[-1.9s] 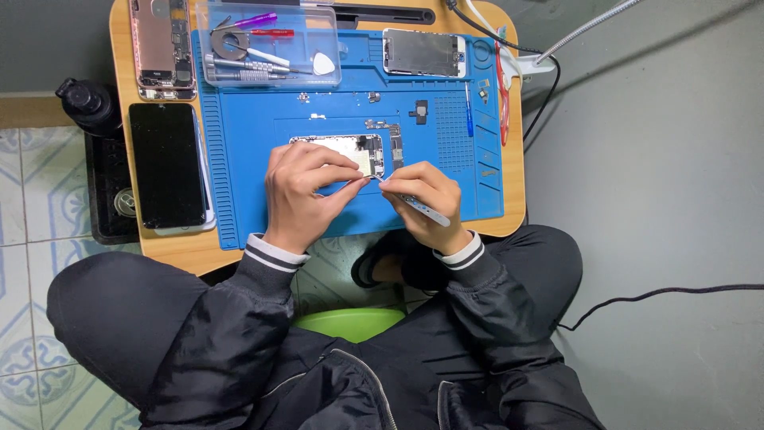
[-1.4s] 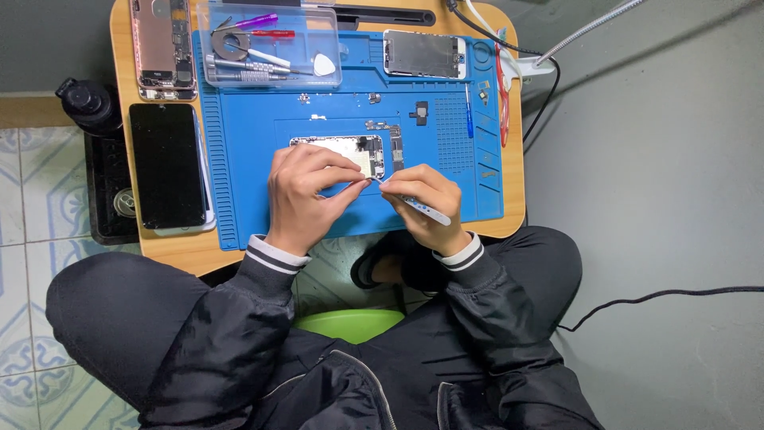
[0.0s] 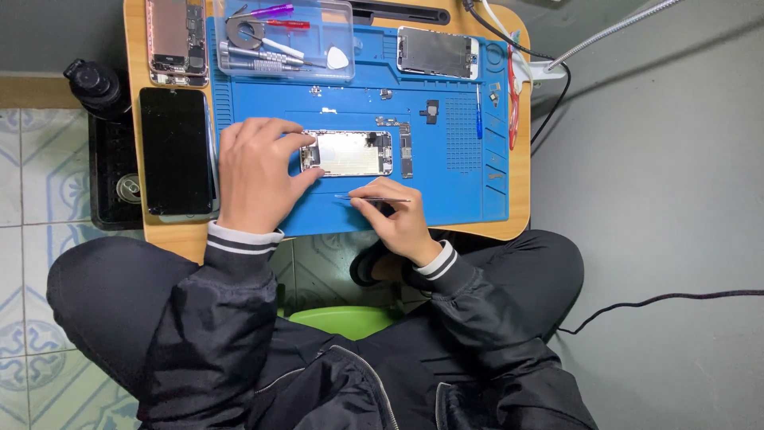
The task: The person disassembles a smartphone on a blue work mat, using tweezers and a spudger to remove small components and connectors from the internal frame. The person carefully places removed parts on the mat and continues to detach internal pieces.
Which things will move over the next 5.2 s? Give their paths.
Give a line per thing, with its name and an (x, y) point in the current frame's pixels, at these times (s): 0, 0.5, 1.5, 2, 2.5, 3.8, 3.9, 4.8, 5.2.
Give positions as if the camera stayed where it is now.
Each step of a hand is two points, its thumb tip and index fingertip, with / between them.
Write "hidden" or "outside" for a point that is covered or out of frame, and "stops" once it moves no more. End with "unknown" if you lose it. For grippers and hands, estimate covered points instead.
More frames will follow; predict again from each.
curved metal tweezers: (375, 198) (358, 202) (484, 117) (478, 105) (464, 119) stops
small blue screwdriver: (479, 116) (479, 116) (479, 116) (479, 116) (479, 116) (498, 102) (491, 116) (405, 162) (404, 163)
left hand: (313, 167)/(310, 144) (301, 178)/(304, 147) (344, 184)/(346, 162) (371, 181)/(376, 162) stops
right hand: (353, 196)/(349, 196) (349, 196)/(344, 195) (487, 135)/(483, 115) (467, 121)/(465, 107) (461, 130)/(461, 107) (500, 113)/(502, 112) (477, 113)/(475, 110) (392, 162)/(388, 164) (390, 163)/(387, 164)

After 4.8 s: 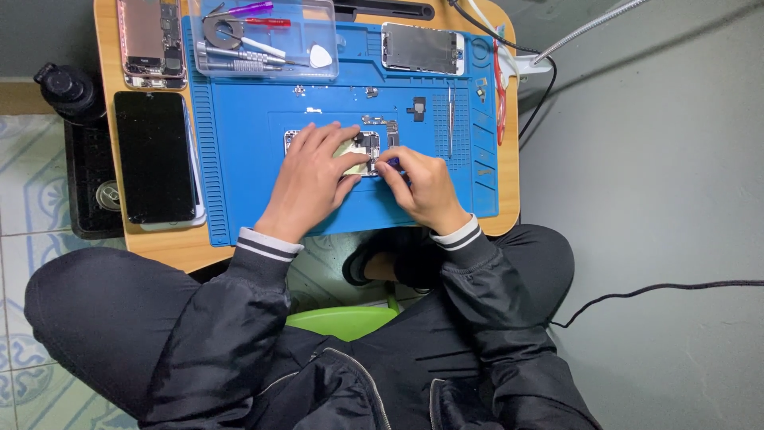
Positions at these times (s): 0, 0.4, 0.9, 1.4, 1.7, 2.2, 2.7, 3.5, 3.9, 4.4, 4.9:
small blue screwdriver: (393, 164) (392, 164) (384, 170) (381, 172) (378, 171) (380, 165) (376, 167) (375, 162) (392, 156) (400, 156) (479, 105)
left hand: (358, 177)/(363, 163) (357, 177)/(364, 163) (358, 176)/(364, 163) (358, 176)/(363, 164) (358, 176)/(363, 163) (358, 176)/(363, 162) (359, 176)/(362, 161) (357, 177)/(364, 156) (357, 178)/(364, 154) (371, 167)/(368, 168) (352, 160)/(353, 161)
right hand: (381, 162)/(377, 164) (379, 163)/(376, 164) (372, 167)/(371, 166) (375, 174)/(371, 169) (372, 169)/(366, 168) (381, 163)/(374, 146) (377, 167)/(371, 157) (374, 168)/(370, 153) (392, 158)/(395, 141) (406, 150)/(417, 137) (486, 105)/(494, 107)

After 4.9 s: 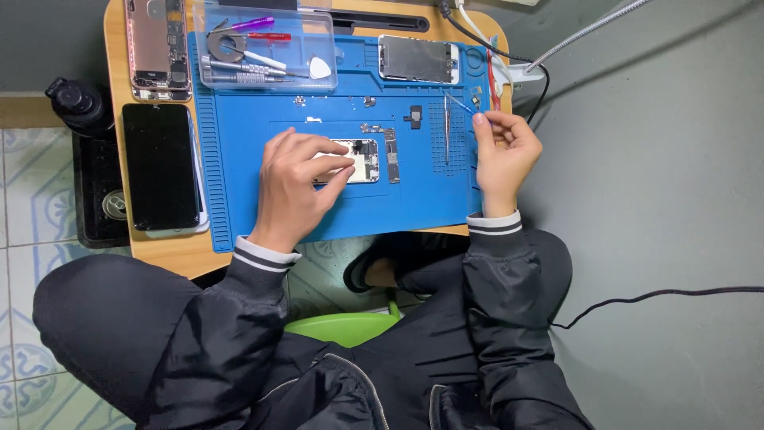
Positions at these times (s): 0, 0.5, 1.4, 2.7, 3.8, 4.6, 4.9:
curved metal tweezers: (446, 130) (446, 130) (448, 124) (408, 165) (403, 160) (333, 207) (329, 206)
small blue screwdriver: (470, 111) (466, 119) (456, 118) stops
left hand: (350, 166)/(351, 167) (327, 161)/(327, 164) (328, 159)/(329, 164) (349, 170)/(349, 179) (350, 173)/(346, 177) (286, 161)/(285, 149) (292, 164)/(290, 152)
right hand: (479, 112)/(488, 114) (466, 126)/(472, 122) (453, 108)/(454, 112) (387, 166)/(374, 170) (382, 161)/(370, 174) (320, 203)/(314, 205) (318, 201)/(312, 203)

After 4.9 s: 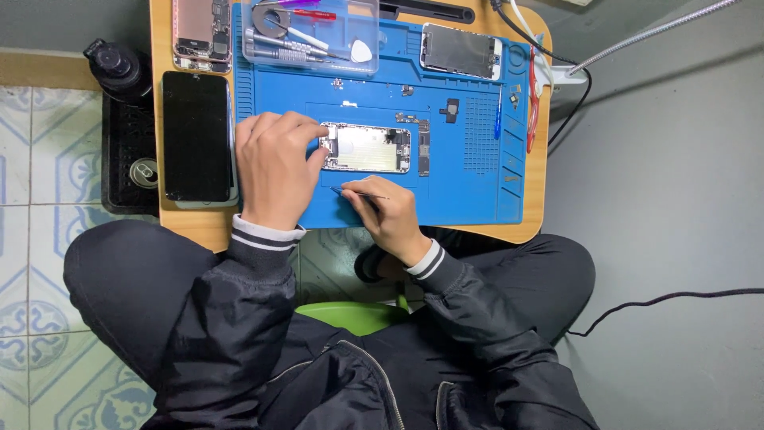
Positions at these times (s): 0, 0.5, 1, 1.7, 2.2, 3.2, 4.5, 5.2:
curved metal tweezers: (361, 193) (401, 175) (432, 145) (422, 146) (435, 148) (426, 163) (408, 181) (391, 175)
small dark rectangular phone component: hidden hidden hidden hidden (392, 155) (387, 151) (378, 167) (363, 169)
left hand: (324, 147)/(324, 135) (334, 153)/(331, 138) (340, 166)/(338, 143) (337, 168)/(339, 144) (344, 171)/(344, 142) (367, 163)/(385, 144) (373, 157)/(378, 154) (353, 165)/(363, 153)
right hand: (349, 188)/(342, 189) (384, 169)/(381, 173) (417, 139)/(418, 165) (409, 140)/(413, 162) (423, 137)/(414, 157) (411, 160)/(400, 150) (384, 166)/(388, 176) (366, 170)/(371, 175)

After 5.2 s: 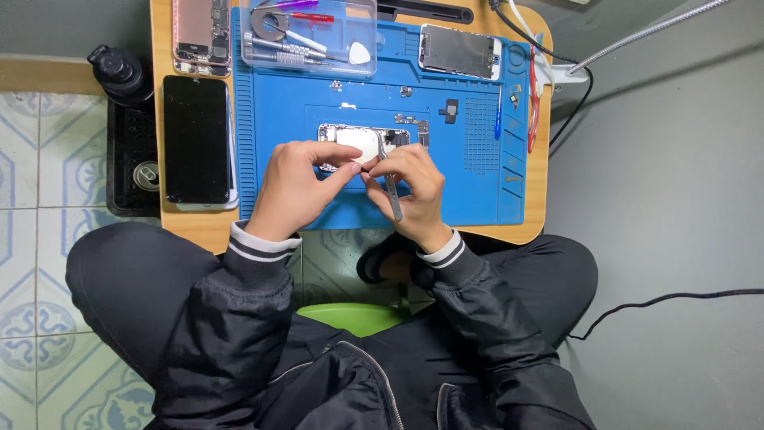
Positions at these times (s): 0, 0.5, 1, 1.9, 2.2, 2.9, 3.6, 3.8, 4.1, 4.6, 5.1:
curved metal tweezers: (389, 177) (359, 190) (357, 190) (357, 191) (357, 191) (415, 176) (394, 180) stops
small dark rectangular phone component: (362, 171) (337, 186) (334, 186) (336, 186) (334, 187) (339, 187) (340, 185) (339, 184) (335, 184) stops
left hand: (352, 166)/(361, 155) (298, 137)/(295, 127) (300, 143)/(301, 130) (309, 149)/(307, 134) (311, 148)/(308, 134) (331, 193)/(333, 179) (334, 188)/(334, 182) (332, 187)/(333, 182) (329, 185)/(327, 181) stops
right hand: (364, 172)/(369, 177) (347, 189)/(348, 189) (343, 189)/(345, 187) (346, 189)/(345, 187) (345, 190)/(344, 187) (403, 171)/(388, 163) (382, 175)/(373, 173) stops

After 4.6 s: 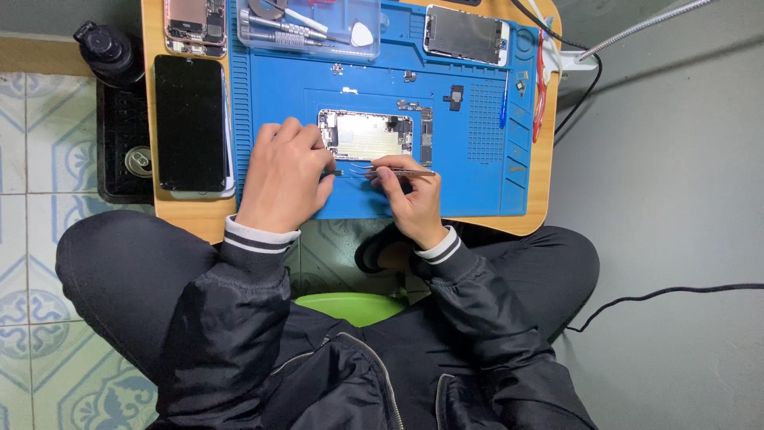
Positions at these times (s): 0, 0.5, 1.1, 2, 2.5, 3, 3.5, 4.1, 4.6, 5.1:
curved metal tweezers: (394, 172) (392, 171) (388, 172) (371, 184) (363, 182) stops
left hand: (328, 175)/(327, 171) (327, 175)/(326, 169) (327, 175)/(329, 171) (303, 153)/(306, 152) (309, 169)/(310, 165) stops
right hand: (381, 165)/(372, 164) (380, 167)/(373, 165) (373, 170)/(369, 166) (353, 184)/(354, 179) (348, 180)/(346, 177) (347, 179)/(344, 178) stops

